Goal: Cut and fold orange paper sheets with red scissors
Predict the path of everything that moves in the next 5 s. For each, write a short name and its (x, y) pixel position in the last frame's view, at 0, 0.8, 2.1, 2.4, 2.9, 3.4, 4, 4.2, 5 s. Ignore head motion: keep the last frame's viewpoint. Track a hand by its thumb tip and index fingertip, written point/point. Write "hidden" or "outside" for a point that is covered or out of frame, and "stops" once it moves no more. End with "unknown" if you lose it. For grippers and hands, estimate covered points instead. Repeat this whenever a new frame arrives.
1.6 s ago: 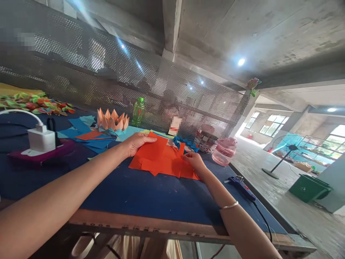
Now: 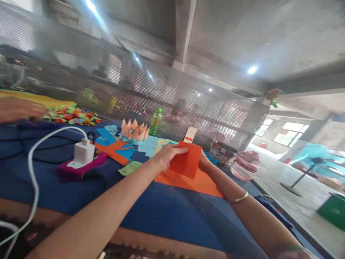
stack of small orange paper pieces: (186, 160) (200, 163) (189, 169) (189, 168) (195, 163) (193, 168) (194, 160) (191, 164) (195, 166)
left hand: (191, 149)/(189, 149) (176, 164)/(171, 158) (195, 167)/(191, 164) (194, 169)/(190, 164) (189, 165)/(185, 158) (196, 166)/(191, 162) (188, 158)/(182, 156) (188, 161)/(182, 157) (196, 162)/(194, 162)

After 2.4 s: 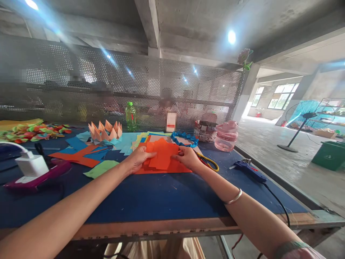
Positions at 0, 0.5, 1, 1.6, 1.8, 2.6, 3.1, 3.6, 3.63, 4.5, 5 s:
stack of small orange paper pieces: (161, 155) (164, 148) (162, 154) (165, 146) (162, 151) (164, 151) (165, 150) (164, 147) (164, 147) (164, 150) (164, 142)
left hand: (162, 155)/(160, 151) (156, 152)/(154, 146) (161, 151)/(160, 149) (155, 146)/(151, 145) (156, 148)/(153, 146) (161, 148)/(164, 148) (159, 144)/(160, 147) (158, 149)/(156, 147) (158, 149)/(156, 147) (159, 152)/(159, 148) (156, 146)/(153, 144)
right hand: (171, 157)/(171, 153) (180, 142)/(181, 142) (167, 155)/(170, 154) (181, 144)/(179, 142) (176, 150)/(174, 148) (173, 155)/(171, 138) (178, 154)/(176, 147) (186, 142)/(184, 137) (186, 141)/(184, 137) (179, 150)/(177, 148) (177, 143)/(179, 142)

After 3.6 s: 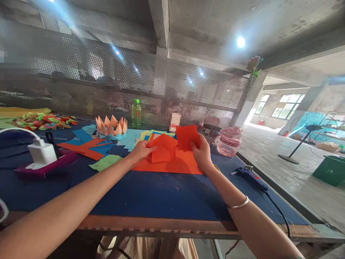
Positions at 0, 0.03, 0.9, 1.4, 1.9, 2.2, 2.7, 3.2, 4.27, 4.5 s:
stack of small orange paper pieces: (169, 147) (169, 147) (168, 149) (169, 141) (172, 143) (166, 151) (164, 155) (166, 157) stops
left hand: (163, 148)/(160, 146) (163, 148)/(160, 145) (164, 151)/(163, 147) (161, 145)/(158, 143) (163, 143)/(162, 143) (161, 149)/(162, 146) (163, 142)/(165, 146) (169, 157)/(170, 148) (167, 160)/(169, 153) (167, 160)/(170, 153)
right hand: (191, 144)/(189, 139) (191, 143)/(189, 138) (183, 150)/(181, 149) (182, 144)/(184, 143) (186, 142)/(185, 142) (179, 150)/(176, 149) (173, 154)/(170, 155) (172, 155)/(178, 143) (175, 161)/(173, 150) (175, 162)/(171, 152)

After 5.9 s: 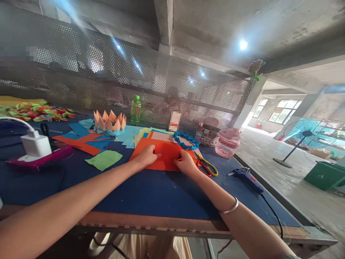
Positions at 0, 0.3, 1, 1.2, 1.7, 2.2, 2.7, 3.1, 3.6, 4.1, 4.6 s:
stack of small orange paper pieces: (167, 156) (167, 156) (166, 153) (168, 150) (168, 148) (169, 148) (168, 146) (161, 139) (151, 150) (163, 138) (168, 145)
right hand: (174, 160)/(171, 154) (176, 155)/(176, 137) (173, 152)/(175, 141) (172, 151)/(172, 150) (173, 150)/(174, 150) (174, 149)/(173, 148) (176, 145)/(176, 149) (179, 142)/(175, 148) (176, 144)/(173, 151) (180, 140)/(170, 154) (175, 147)/(177, 147)

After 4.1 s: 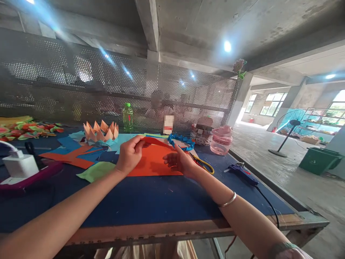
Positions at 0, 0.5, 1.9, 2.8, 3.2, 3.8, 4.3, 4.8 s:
red-handled scissors: (198, 163) (198, 163) (198, 163) (198, 163) (198, 163) (197, 165) (189, 151) (181, 156)
stack of small orange paper pieces: (156, 143) (162, 150) (163, 157) (162, 155) (159, 158) (152, 151) (151, 147) (149, 142)
left hand: (144, 142)/(150, 141) (152, 152)/(163, 149) unknown
right hand: (174, 143)/(165, 158) (169, 151)/(171, 151) (171, 163)/(169, 154) (170, 158)/(167, 154) (166, 160)/(162, 156) (201, 171)/(198, 162) (185, 155)/(182, 147) (172, 153)/(175, 157)

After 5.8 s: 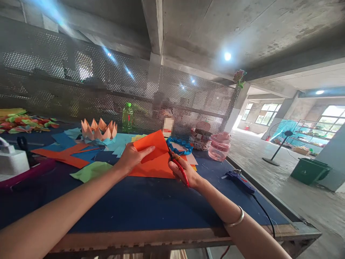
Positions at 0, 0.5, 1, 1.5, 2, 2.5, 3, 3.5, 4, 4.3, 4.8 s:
stack of small orange paper pieces: (151, 146) (152, 147) (151, 147) (151, 147) (153, 151) (154, 152) (156, 153) (156, 154) (158, 157) (159, 158) (160, 160)
left hand: (157, 147)/(155, 146) (158, 148)/(156, 146) (158, 147)/(156, 145) (157, 148)/(155, 144) (160, 151)/(160, 146) (160, 152)/(159, 147) (161, 154)/(160, 152) (162, 155)/(160, 153) (163, 157)/(162, 155) (164, 159)/(164, 156) (166, 161)/(165, 156)

